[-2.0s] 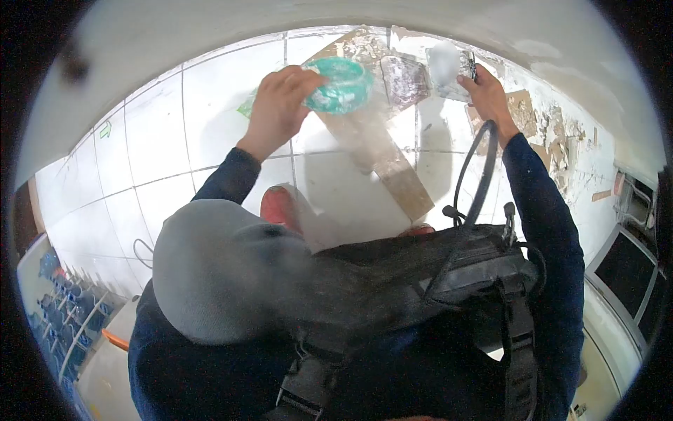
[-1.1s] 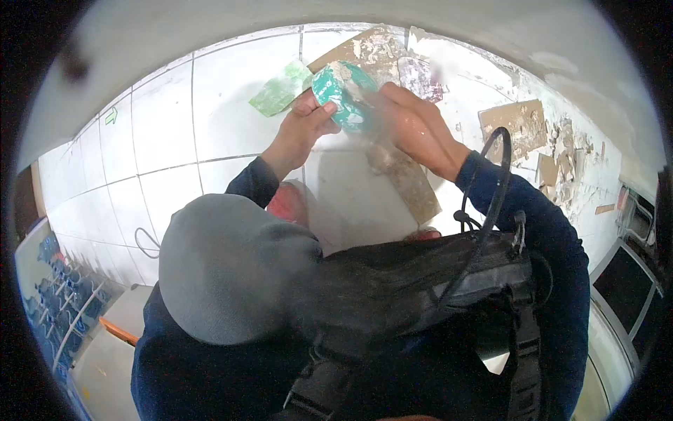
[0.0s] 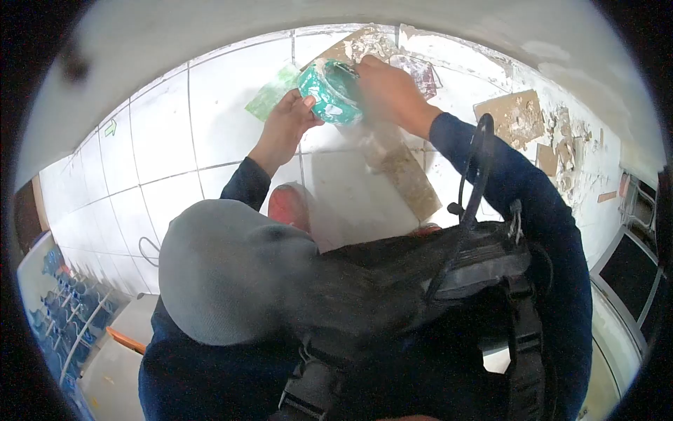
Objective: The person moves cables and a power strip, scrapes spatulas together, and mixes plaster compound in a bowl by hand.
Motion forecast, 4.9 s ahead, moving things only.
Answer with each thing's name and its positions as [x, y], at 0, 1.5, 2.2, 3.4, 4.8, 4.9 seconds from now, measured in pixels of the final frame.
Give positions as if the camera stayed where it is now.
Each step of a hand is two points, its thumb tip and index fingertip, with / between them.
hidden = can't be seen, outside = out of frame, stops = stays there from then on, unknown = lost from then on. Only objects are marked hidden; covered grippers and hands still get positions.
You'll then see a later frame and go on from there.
green plastic bowl: [332, 92] [345, 97] [348, 97] [350, 98] [359, 95] [352, 94]
wide metal scraper with black grip: [347, 76] [368, 76] [362, 58] [358, 52] [391, 69] [393, 69]
left hand: [311, 97]/[315, 94] [337, 109]/[339, 105] [345, 103]/[346, 100] [344, 110]/[346, 103] [320, 77]/[335, 83] [314, 75]/[332, 79]
right hand: [365, 98]/[360, 76] [383, 73]/[373, 60] [374, 74]/[373, 57] [360, 64]/[372, 57] [399, 45]/[396, 66] [400, 46]/[400, 67]

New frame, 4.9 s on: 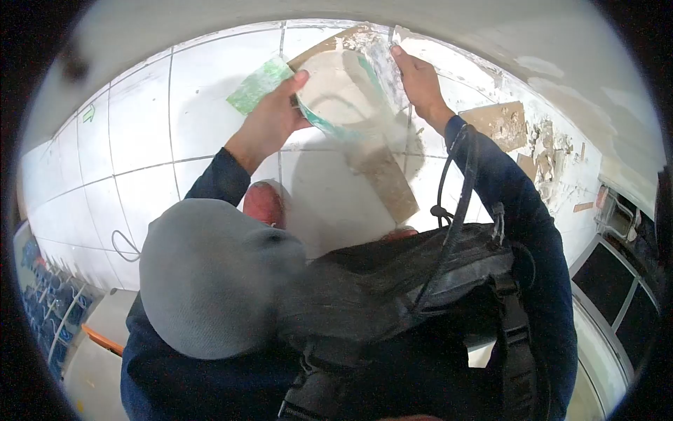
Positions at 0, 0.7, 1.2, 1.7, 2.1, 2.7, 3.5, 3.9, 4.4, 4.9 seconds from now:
green plastic bowl: [343, 95] [315, 85] [329, 81] [331, 73] [329, 77] [331, 66] [319, 91] [332, 84] [340, 85] [352, 83]
wide metal scraper with black grip: [386, 72] [361, 104] [350, 116] [375, 69] [370, 81] [365, 85] [390, 80] [385, 68] [370, 75] [370, 100]
left hand: [307, 72]/[323, 77] [309, 72]/[304, 76] [332, 68]/[316, 63] [354, 50]/[339, 30] [344, 55]/[333, 37] [339, 62]/[333, 38] [315, 61]/[311, 58] [344, 41]/[336, 43] [348, 43]/[343, 46] [353, 60]/[350, 50]
right hand: [397, 49]/[392, 69] [380, 112]/[374, 99] [368, 126]/[358, 116] [383, 66]/[390, 53] [377, 75]/[385, 66] [368, 78]/[373, 68] [401, 79]/[403, 64] [395, 68]/[395, 55] [384, 75]/[381, 62] [376, 94]/[378, 88]

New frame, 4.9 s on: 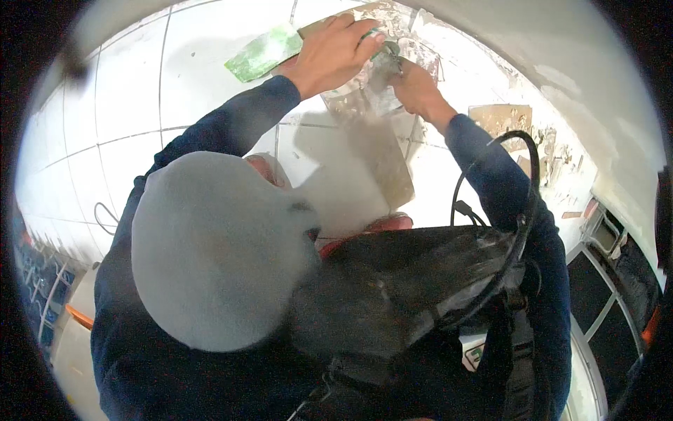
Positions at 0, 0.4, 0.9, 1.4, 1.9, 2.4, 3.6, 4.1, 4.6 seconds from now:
green plastic bowl: [370, 63] [363, 63] [350, 65] [350, 57] [373, 48] [363, 69] [338, 78] [345, 73] [357, 70]
wide metal scraper with black grip: [383, 81] [374, 93] [365, 96] [379, 94] [451, 109] [438, 103] [412, 75] [414, 66] [405, 52]
left hand: [377, 39]/[374, 26] [359, 44]/[357, 25] [341, 44]/[338, 25] [343, 23]/[337, 15] [353, 89]/[386, 74] [381, 47]/[370, 26] [365, 48]/[333, 46] [370, 41]/[361, 37] [380, 33]/[365, 36]
right hand: [391, 77]/[393, 70] [382, 75]/[388, 65] [374, 84]/[384, 83] [382, 89]/[385, 91] [458, 108]/[465, 101] [443, 111]/[449, 106] [423, 84]/[426, 68] [427, 77]/[433, 67] [421, 63]/[422, 53]

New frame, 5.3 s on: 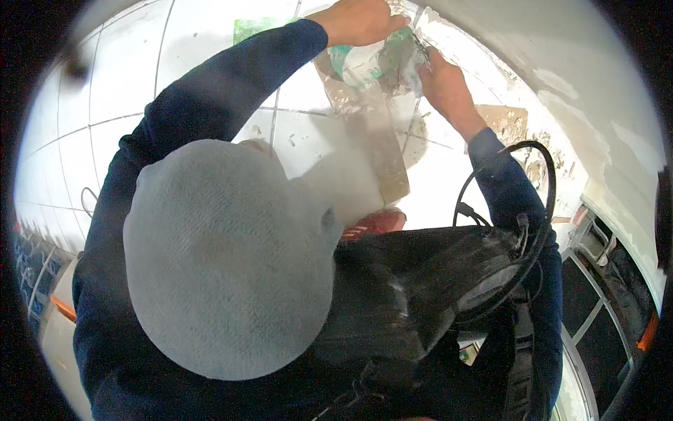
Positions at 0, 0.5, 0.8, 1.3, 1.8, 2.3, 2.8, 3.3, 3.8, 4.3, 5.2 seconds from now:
green plastic bowl: [370, 58] [369, 60] [377, 54] [373, 59] [369, 60] [368, 62] [354, 65] [354, 73] [351, 70] [358, 68] [368, 73]
wide metal scraper with black grip: [412, 64] [404, 63] [410, 69] [389, 88] [390, 83] [376, 81] [361, 80] [376, 94] [392, 84] [366, 86] [376, 90]
left hand: [400, 25]/[376, 24] [397, 26]/[378, 26] [393, 23]/[369, 24] [377, 32]/[364, 22] [370, 43]/[358, 25] [367, 42]/[359, 23] [345, 48]/[332, 30] [347, 78]/[337, 57] [334, 76]/[322, 54] [348, 69]/[334, 52] [355, 78]/[346, 50]
right hand: [423, 65]/[428, 56] [415, 69]/[422, 56] [413, 68]/[421, 59] [401, 80]/[410, 79] [399, 84]/[406, 81] [391, 82]/[395, 67] [381, 89]/[383, 72] [387, 91]/[398, 81] [394, 82]/[403, 79] [388, 86]/[385, 69] [388, 102]/[386, 88]

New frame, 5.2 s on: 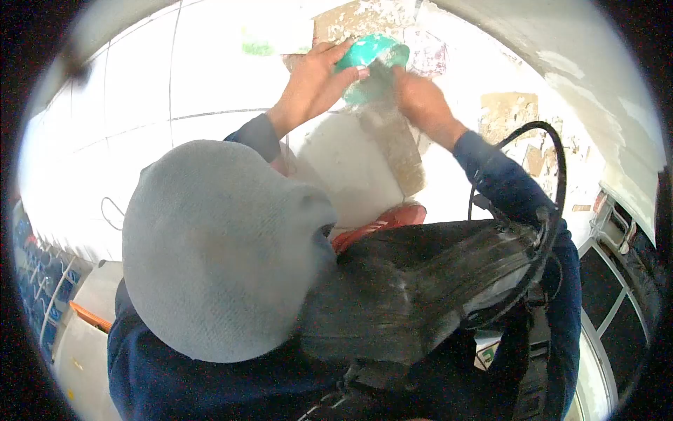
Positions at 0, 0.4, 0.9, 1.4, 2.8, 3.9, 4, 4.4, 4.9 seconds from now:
green plastic bowl: [372, 66] [384, 28] [358, 52] [370, 70] [350, 57] [369, 77] [370, 76] [364, 92] [363, 88]
wide metal scraper with black grip: [383, 82] [422, 93] [425, 67] [386, 92] [407, 78] [406, 36] [404, 53] [412, 74] [421, 63]
left hand: [360, 72]/[349, 46] [357, 52]/[366, 13] [348, 73]/[324, 46] [373, 87]/[350, 73] [324, 88]/[344, 58] [334, 92]/[362, 84] [336, 90]/[364, 80] [334, 89]/[367, 85] [328, 85]/[360, 78]
right hand: [395, 94]/[393, 80] [426, 99]/[430, 88] [427, 76]/[434, 74] [400, 108]/[402, 92] [447, 106]/[425, 80] [429, 51]/[432, 41] [424, 65]/[428, 53] [420, 93]/[426, 90] [430, 79]/[432, 76]

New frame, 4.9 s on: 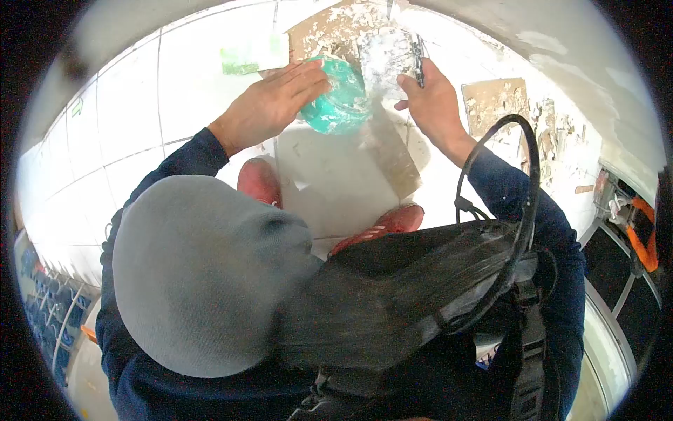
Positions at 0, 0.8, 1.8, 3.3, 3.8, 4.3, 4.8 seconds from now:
green plastic bowl: [335, 96] [343, 93] [315, 72] [316, 74] [314, 76] [320, 72] [318, 80]
wide metal scraper with black grip: [392, 62] [391, 57] [416, 55] [302, 86] [312, 80] [304, 86] [317, 87]
left hand: [301, 97]/[330, 86] [316, 123]/[351, 104] [282, 78]/[289, 74] [286, 84]/[292, 84] [283, 80]/[294, 79] [283, 78]/[295, 79] [297, 66]/[304, 75]
right hand: [403, 76]/[407, 74] [416, 66]/[399, 46] [429, 57]/[431, 51] [322, 98]/[316, 88] [328, 85]/[326, 74] [322, 89]/[317, 73] [336, 89]/[337, 81]

